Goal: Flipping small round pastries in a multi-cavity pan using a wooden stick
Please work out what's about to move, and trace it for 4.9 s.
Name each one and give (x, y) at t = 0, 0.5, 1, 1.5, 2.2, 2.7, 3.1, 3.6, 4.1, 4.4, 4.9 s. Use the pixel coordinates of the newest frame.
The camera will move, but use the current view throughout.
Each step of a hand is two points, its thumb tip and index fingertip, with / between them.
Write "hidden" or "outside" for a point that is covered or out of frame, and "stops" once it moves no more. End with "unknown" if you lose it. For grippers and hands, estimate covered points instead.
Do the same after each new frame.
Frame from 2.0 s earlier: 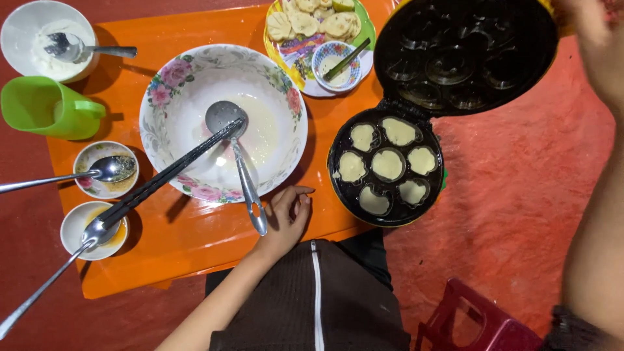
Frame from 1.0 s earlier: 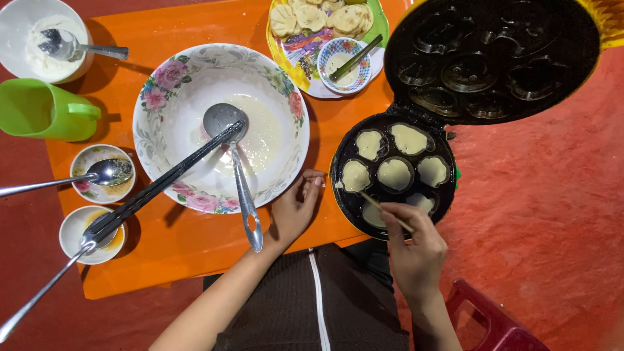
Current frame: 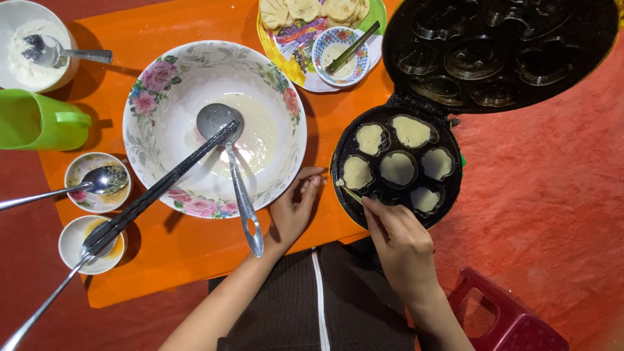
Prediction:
thin wooden stick: (357, 198) (354, 197) (353, 196) (354, 197) (353, 200) (353, 199) (354, 199) (354, 198) (352, 196) (388, 187) (402, 164)
right hand: (366, 213)/(366, 199) (364, 213)/(364, 202) (365, 212)/(364, 203) (364, 214)/(364, 203) (357, 205)/(361, 206) (356, 204)/(363, 206) (357, 203)/(362, 204) (355, 204)/(359, 203) (355, 203)/(360, 202) (396, 208)/(401, 203) (411, 176)/(407, 164)

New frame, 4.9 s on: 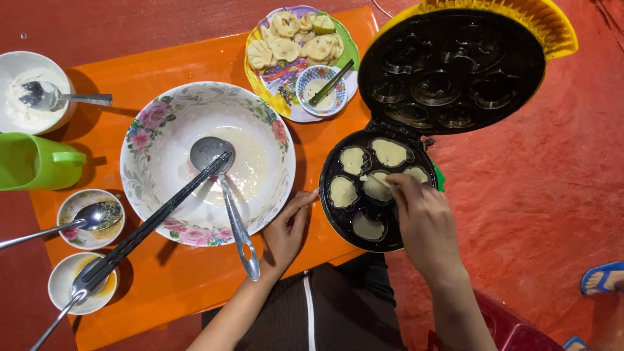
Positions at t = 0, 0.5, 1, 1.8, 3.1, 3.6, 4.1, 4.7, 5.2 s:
thin wooden stick: (383, 182) (374, 177) (373, 172) (368, 179) hidden hidden (424, 212) (378, 182) (376, 174)
right hand: (393, 193)/(388, 182) (368, 188)/(375, 182) (372, 186)/(378, 179) (367, 185)/(372, 186) (325, 115)/(336, 104) (330, 32)/(313, 25) (441, 224)/(436, 221) (389, 174)/(374, 180) (385, 160)/(370, 174)

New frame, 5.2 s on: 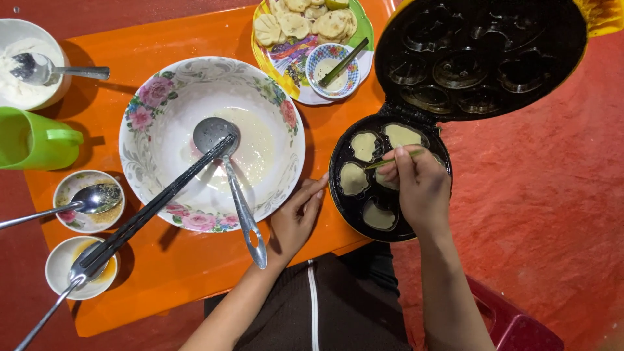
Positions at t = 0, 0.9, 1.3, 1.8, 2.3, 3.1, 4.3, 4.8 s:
thin wooden stick: (390, 161) (394, 158) (388, 165) (372, 175) stops
right hand: (400, 146)/(383, 161) (405, 147)/(387, 159) (396, 151)/(383, 163) (387, 172)/(374, 177) (380, 185)/(371, 182) (377, 192)/(367, 183) stops

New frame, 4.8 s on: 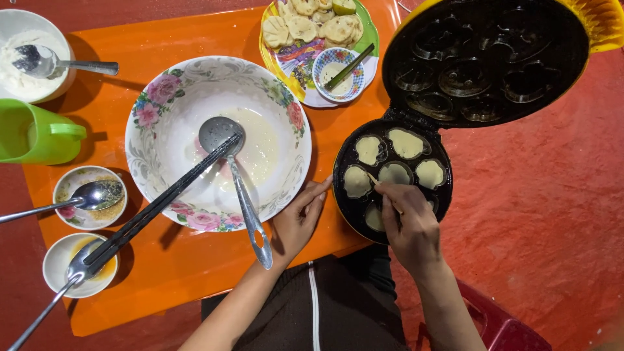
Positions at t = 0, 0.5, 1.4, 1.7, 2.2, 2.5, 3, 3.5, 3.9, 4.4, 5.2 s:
thin wooden stick: (375, 181) (375, 181) (389, 200) (377, 204) (374, 205) (372, 205) (372, 201) (379, 204) (375, 201) (375, 200) (389, 194)
right hand: (386, 193)/(375, 185) (383, 200)/(374, 188) (399, 194)/(383, 198) (380, 200)/(374, 205) (385, 227)/(381, 213) (382, 214)/(376, 203) (385, 212)/(375, 198) (391, 218)/(377, 213) (381, 214)/(374, 201) (383, 216)/(375, 202) (390, 192)/(383, 195)

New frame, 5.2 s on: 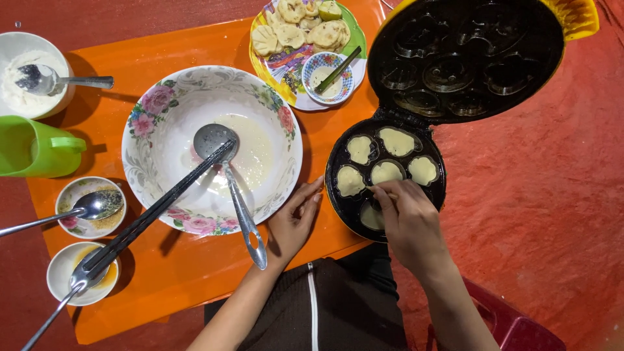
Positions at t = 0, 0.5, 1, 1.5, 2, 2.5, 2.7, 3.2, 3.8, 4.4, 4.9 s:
thin wooden stick: (378, 191) (376, 187) (378, 190) (376, 184) (378, 181) (376, 183) (377, 181) (373, 178) (358, 182) (371, 173) (367, 171)
right hand: (379, 188)/(373, 192) (367, 179)/(368, 189) (378, 185)/(371, 191) (375, 177)/(368, 181) (379, 175)/(370, 180) (376, 176)/(365, 180) (377, 173)/(366, 179) (371, 171)/(362, 172) (357, 185)/(351, 181) (373, 170)/(361, 173) (362, 166)/(354, 173)

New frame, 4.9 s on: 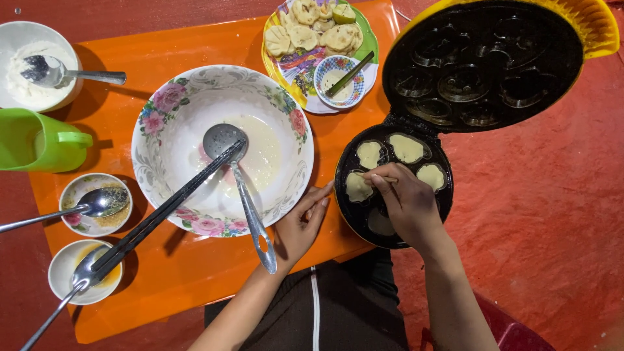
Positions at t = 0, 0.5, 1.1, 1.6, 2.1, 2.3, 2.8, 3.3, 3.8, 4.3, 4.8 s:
thin wooden stick: (379, 177) (379, 176) (369, 181) (382, 177) (381, 174) (385, 174) (387, 176) (388, 190) (394, 185) (396, 191) (396, 193)
right hand: (375, 173)/(366, 179) (375, 169)/(370, 180) (363, 177)/(359, 187) (377, 170)/(375, 183) (379, 167)/(375, 181) (382, 167)/(377, 180) (385, 172)/(379, 183) (386, 184)/(377, 192) (392, 178)/(385, 186) (398, 185)/(385, 192) (396, 185)/(383, 193)

